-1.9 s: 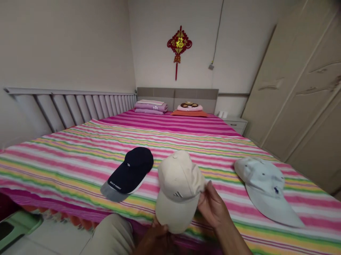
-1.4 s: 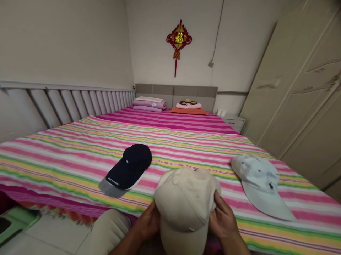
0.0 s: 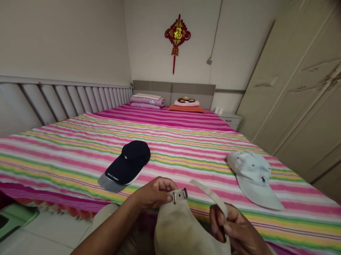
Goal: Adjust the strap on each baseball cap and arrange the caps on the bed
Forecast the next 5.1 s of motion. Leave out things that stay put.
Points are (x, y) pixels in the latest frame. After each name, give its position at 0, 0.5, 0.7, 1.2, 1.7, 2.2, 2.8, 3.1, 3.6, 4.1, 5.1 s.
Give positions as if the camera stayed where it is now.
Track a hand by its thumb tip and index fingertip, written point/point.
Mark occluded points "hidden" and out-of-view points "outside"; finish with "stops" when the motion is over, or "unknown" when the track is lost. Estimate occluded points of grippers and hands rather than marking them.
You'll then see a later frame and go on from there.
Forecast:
beige baseball cap: (186, 232) (184, 236) (184, 235) (186, 233) (188, 236) (189, 236) (192, 240) (193, 240) (192, 240) (191, 240) (189, 240)
left hand: (173, 199)/(177, 195) (179, 198)/(179, 198) (181, 198)/(182, 196) (178, 204)/(183, 192) (185, 209)/(185, 195) (186, 207)/(184, 196) (188, 213)/(188, 200) (188, 211)/(188, 199) (187, 210)/(191, 198) stops
right hand: (225, 222)/(220, 224) (220, 200)/(212, 204) (210, 199)/(205, 202) (199, 193)/(205, 204) (199, 196)/(206, 208) (200, 197)/(205, 208) (197, 200)/(200, 208) (198, 199)/(203, 208) (196, 198)/(202, 207) (195, 198)/(200, 207) (192, 200)/(197, 208)

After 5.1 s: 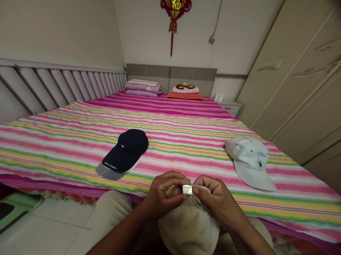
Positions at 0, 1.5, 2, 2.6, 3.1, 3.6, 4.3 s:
beige baseball cap: (188, 224) (186, 224) (185, 224) (185, 223) (184, 221) stops
left hand: (186, 197)/(192, 185) (184, 196)/(187, 185) (184, 198)/(187, 185) (185, 196)/(183, 185) (184, 189)/(184, 184) (184, 188)/(184, 184) (180, 193)/(184, 192)
right hand: (191, 187)/(196, 194) (191, 188)/(197, 195) (190, 187)/(194, 191) (190, 192)/(192, 188) stops

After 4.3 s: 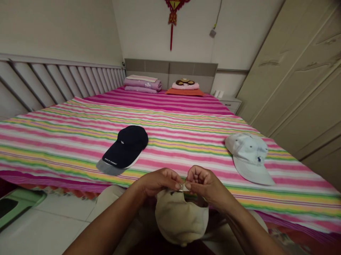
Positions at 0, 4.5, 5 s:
beige baseball cap: (181, 215) (193, 184) (189, 184)
left hand: (180, 188)/(184, 186) (168, 173)/(173, 170) (170, 173)/(176, 172)

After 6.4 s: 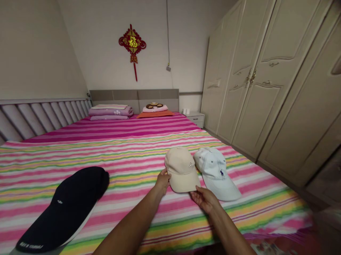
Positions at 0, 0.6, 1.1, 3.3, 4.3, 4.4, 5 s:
beige baseball cap: (182, 169) (182, 175) (181, 176) (173, 184) stops
navy baseball cap: hidden hidden hidden (80, 185) (129, 253) outside outside
right hand: (193, 185)/(195, 186) (197, 191)/(198, 195) (196, 194)/(197, 200) (154, 252)/outside (158, 230)/(158, 218) (160, 232)/(161, 220) (168, 242)/(163, 229)

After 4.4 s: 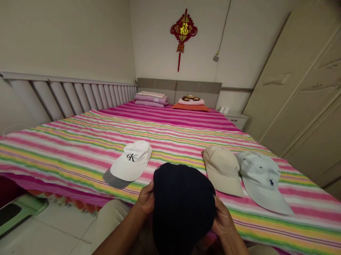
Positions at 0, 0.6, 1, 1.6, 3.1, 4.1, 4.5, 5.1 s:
navy baseball cap: (183, 205) (183, 215) (184, 222) (182, 232) (184, 237) (185, 237) stops
left hand: (158, 183)/(162, 183) (153, 187)/(159, 180) (162, 186)/(169, 183) (175, 197)/(181, 191) (185, 192)/(185, 190) (186, 197)/(186, 192) (189, 202)/(187, 195) (188, 202)/(189, 196)
right hand: (211, 198)/(209, 191) (218, 208)/(211, 199) (221, 208)/(211, 207) (218, 214)/(213, 213) (200, 193)/(200, 206) (196, 197)/(198, 209) (194, 198)/(196, 209) (195, 202)/(196, 207)

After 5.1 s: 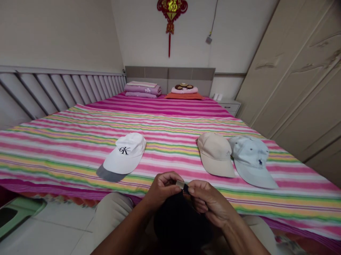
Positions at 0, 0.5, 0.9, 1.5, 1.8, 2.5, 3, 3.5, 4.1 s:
left hand: (182, 189)/(183, 183) (182, 190)/(183, 183) (183, 189)/(184, 183) (184, 194)/(183, 185) (181, 194)/(181, 186) (182, 195)/(182, 186) (177, 185)/(184, 187) (177, 189)/(177, 186) (174, 190)/(173, 181)
right hand: (188, 188)/(190, 192) (188, 185)/(191, 192) (186, 184)/(190, 192) (188, 191)/(190, 188) (190, 184)/(191, 190) (189, 194)/(190, 190) (187, 193)/(193, 188) (187, 183)/(186, 189) (191, 186)/(190, 201)

